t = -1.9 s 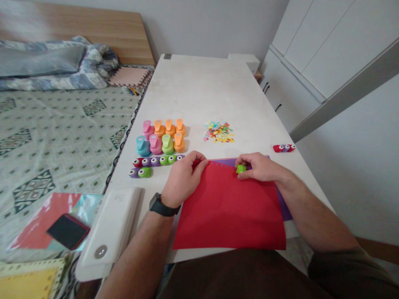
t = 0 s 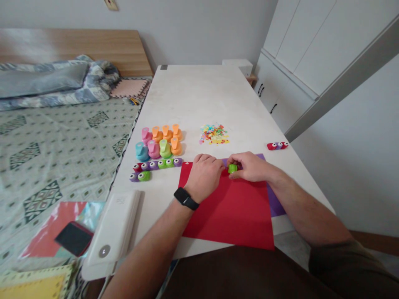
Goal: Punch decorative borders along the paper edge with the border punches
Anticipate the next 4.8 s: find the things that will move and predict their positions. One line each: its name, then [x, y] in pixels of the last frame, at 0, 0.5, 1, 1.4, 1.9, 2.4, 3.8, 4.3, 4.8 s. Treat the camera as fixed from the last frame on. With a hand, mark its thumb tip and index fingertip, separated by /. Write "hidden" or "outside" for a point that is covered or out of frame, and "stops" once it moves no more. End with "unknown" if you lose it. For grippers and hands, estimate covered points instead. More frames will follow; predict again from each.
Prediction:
small green punch: [233, 169] [233, 168] [232, 168] [232, 169] [232, 168] [234, 166] [235, 150] [233, 151] [229, 157]
left hand: [223, 167]/[223, 170] [224, 167]/[222, 171] [240, 182]/[229, 166] [238, 181]/[229, 165] [237, 179]/[228, 167] [237, 179]/[227, 163] [220, 169]/[219, 168] [223, 164]/[221, 159] [222, 165]/[224, 164]
right hand: [231, 177]/[230, 170] [231, 177]/[231, 170] [234, 175]/[229, 169] [235, 176]/[227, 170] [234, 176]/[228, 170] [234, 175]/[232, 167] [236, 143]/[231, 152] [236, 144]/[227, 154] [231, 150]/[222, 160]

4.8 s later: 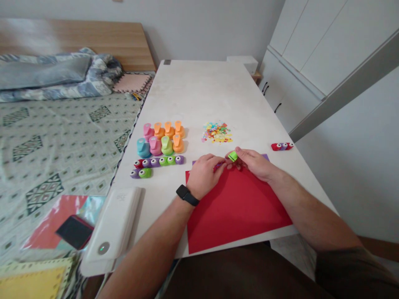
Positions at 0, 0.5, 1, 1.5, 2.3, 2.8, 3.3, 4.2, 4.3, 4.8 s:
small green punch: [233, 156] [242, 144] [244, 143] [232, 153] [163, 170] [157, 171] stops
left hand: [225, 165]/[227, 163] [223, 151]/[223, 151] [220, 149]/[219, 143] [236, 161]/[233, 150] [167, 172]/[160, 168] [162, 172]/[152, 173] [159, 170]/[148, 171] [157, 170]/[133, 165] [158, 170]/[133, 165] [179, 165]/[157, 149]
right hand: [236, 149]/[226, 159] [248, 136]/[238, 146] [250, 136]/[240, 145] [237, 148]/[229, 154] [228, 158]/[225, 157] [229, 159]/[225, 158] [228, 159]/[225, 159] [228, 160]/[225, 159] [228, 160]/[224, 159] [232, 153]/[226, 155]

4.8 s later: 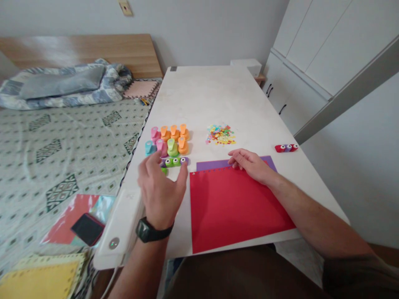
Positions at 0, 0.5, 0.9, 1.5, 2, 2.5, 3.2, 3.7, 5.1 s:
small red punch: [280, 149] [280, 149] [280, 148] [280, 148] [258, 145] [239, 156] [240, 161] [241, 161] [241, 167]
left hand: [184, 166]/[163, 150] [215, 172]/[209, 164] [214, 174]/[210, 167] [213, 175]/[212, 171] [210, 169]/[212, 172] stops
right hand: [234, 154]/[229, 157] [247, 143]/[244, 141] [254, 142]/[257, 135] [280, 147]/[281, 145] [260, 145]/[259, 143] [242, 160]/[239, 156] [242, 167]/[237, 158] [241, 167]/[238, 158] [242, 173]/[237, 162]

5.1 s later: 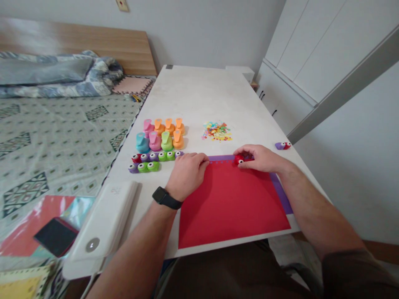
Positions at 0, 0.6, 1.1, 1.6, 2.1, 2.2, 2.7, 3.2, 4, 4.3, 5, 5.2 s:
left hand: [207, 161]/[208, 165] [207, 162]/[207, 166] [206, 162]/[206, 166] [206, 162]/[206, 165] [206, 161]/[206, 165] [206, 161]/[206, 165] [206, 161]/[206, 164] [205, 161]/[205, 165] [225, 160]/[224, 163] [224, 160]/[223, 164] stops

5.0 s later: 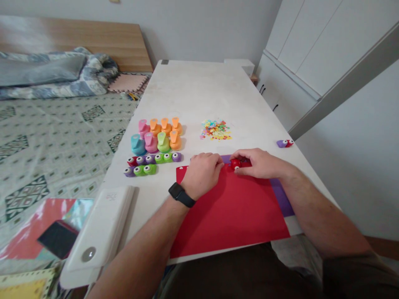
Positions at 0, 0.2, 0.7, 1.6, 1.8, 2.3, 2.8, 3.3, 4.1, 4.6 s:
small red punch: [236, 164] [236, 165] [235, 165] [235, 165] [235, 165] [233, 166] [232, 167] [234, 165] [236, 149] [237, 146]
left hand: [221, 163]/[221, 167] [222, 164]/[221, 167] [221, 164]/[220, 167] [221, 164]/[221, 166] [224, 164]/[222, 166] [241, 177]/[232, 165] [239, 176]/[232, 166] [240, 177]/[232, 164] [222, 169]/[223, 165] [224, 170]/[226, 166]
right hand: [237, 172]/[231, 164] [236, 172]/[231, 164] [236, 172]/[231, 164] [235, 171]/[232, 165] [235, 172]/[232, 166] [235, 173]/[230, 169] [235, 173]/[230, 169] [235, 173]/[230, 166] [235, 149]/[233, 149] [239, 141]/[234, 149]

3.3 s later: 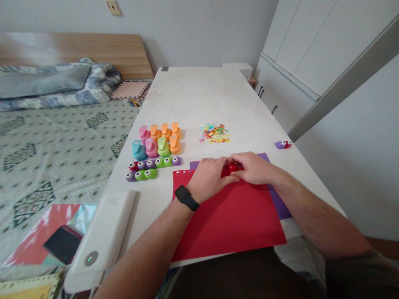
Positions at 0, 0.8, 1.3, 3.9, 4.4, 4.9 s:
small red punch: [232, 168] [234, 152] [235, 149] [157, 175] stops
left hand: [239, 179]/[230, 166] [221, 171]/[222, 168] [223, 173]/[224, 168] [224, 179]/[226, 177] [223, 176]/[225, 171] [223, 175]/[224, 172]
right hand: [234, 175]/[229, 169] [233, 151]/[231, 152] [236, 144]/[232, 151] [153, 177]/[158, 174] [184, 154]/[187, 148] [276, 139]/[277, 132]

